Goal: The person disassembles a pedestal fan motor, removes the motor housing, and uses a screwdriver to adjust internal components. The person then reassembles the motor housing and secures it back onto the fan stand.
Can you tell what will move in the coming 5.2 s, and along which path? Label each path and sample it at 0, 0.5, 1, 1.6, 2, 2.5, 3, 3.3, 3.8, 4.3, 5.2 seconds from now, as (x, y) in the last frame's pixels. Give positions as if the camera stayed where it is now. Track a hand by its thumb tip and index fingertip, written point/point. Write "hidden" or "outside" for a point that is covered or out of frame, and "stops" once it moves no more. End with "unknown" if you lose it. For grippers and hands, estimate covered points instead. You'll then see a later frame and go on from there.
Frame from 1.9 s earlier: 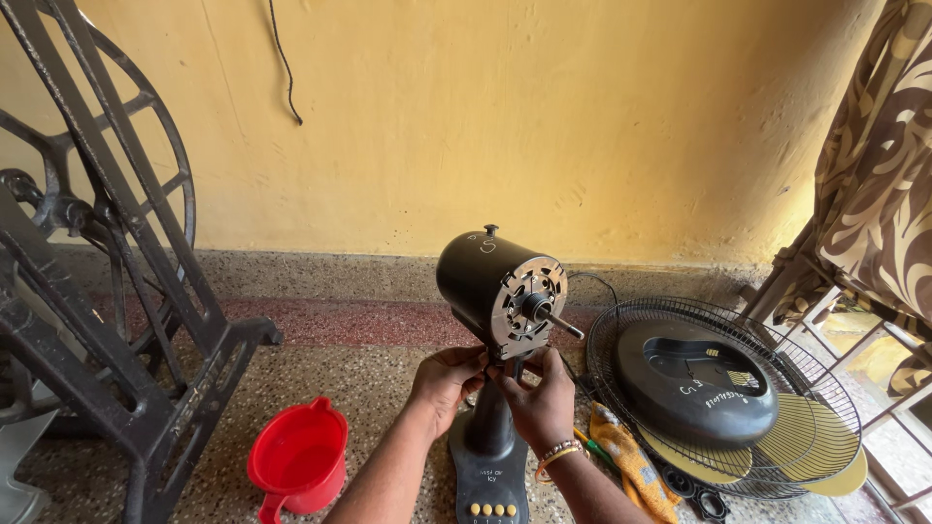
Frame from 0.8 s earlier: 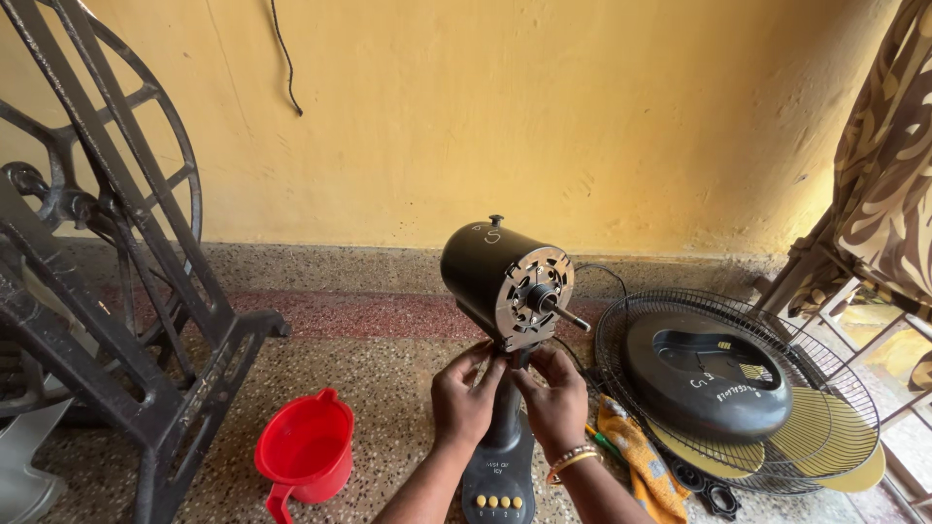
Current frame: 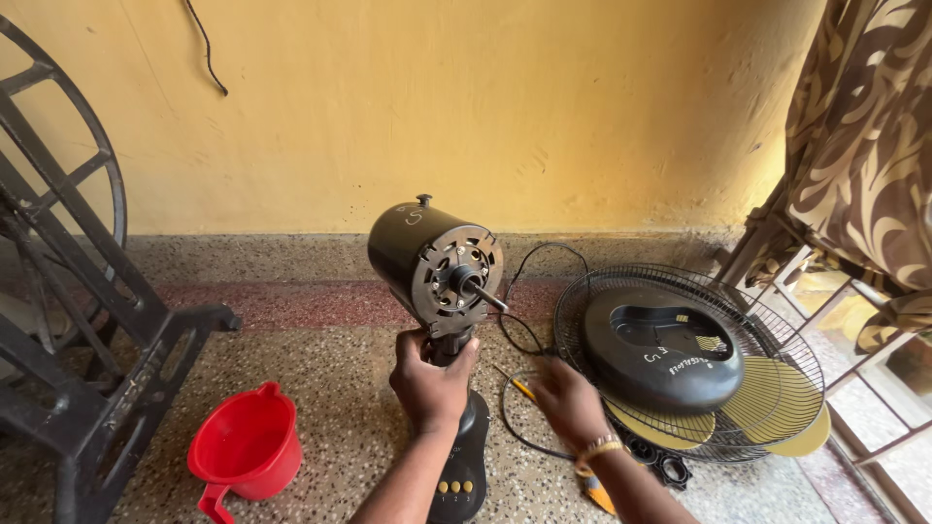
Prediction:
yellow screwdriver with green handle: (530, 396) (549, 409) (602, 349) (589, 354) (588, 354) (594, 357) (601, 373) (606, 375) (611, 380) (596, 367) (590, 367)
right hand: (533, 387)/(534, 371) (564, 427)/(571, 418) (611, 360)/(611, 354) (582, 362)/(583, 351) (579, 361)/(578, 348) (581, 368)/(581, 356) (581, 380)/(590, 378) (583, 384)/(587, 372) (588, 385)/(593, 377) (583, 367)/(599, 376) (585, 373)/(594, 369)

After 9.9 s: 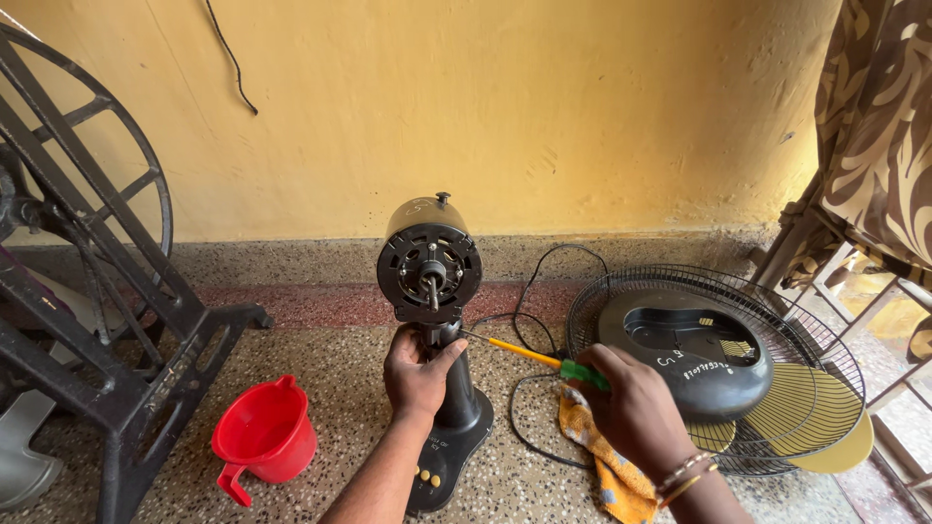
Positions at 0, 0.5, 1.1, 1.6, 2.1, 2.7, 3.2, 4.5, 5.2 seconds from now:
black fan motor on its stand: (437, 320) (434, 316) (440, 320) (440, 320) (439, 321) (438, 324) (436, 324) (438, 339) (448, 335)
yellow screwdriver with green handle: (542, 358) (538, 358) (547, 357) (542, 368) (542, 371) (588, 387) hidden hidden hidden
left hand: (463, 344)/(438, 327) (463, 342)/(436, 321) (467, 345)/(440, 328) (467, 343)/(443, 327) (467, 342)/(433, 324) (467, 348)/(431, 326) (429, 335)/(410, 283) (467, 303)/(403, 224) (477, 295)/(404, 231)
right hand: (566, 381)/(581, 366) (568, 374)/(584, 378) (568, 370)/(587, 371) (564, 373)/(581, 389) (562, 381)/(579, 392) (614, 401)/(620, 410) outside/(545, 481) (434, 356)/(456, 349) (436, 349)/(458, 343)

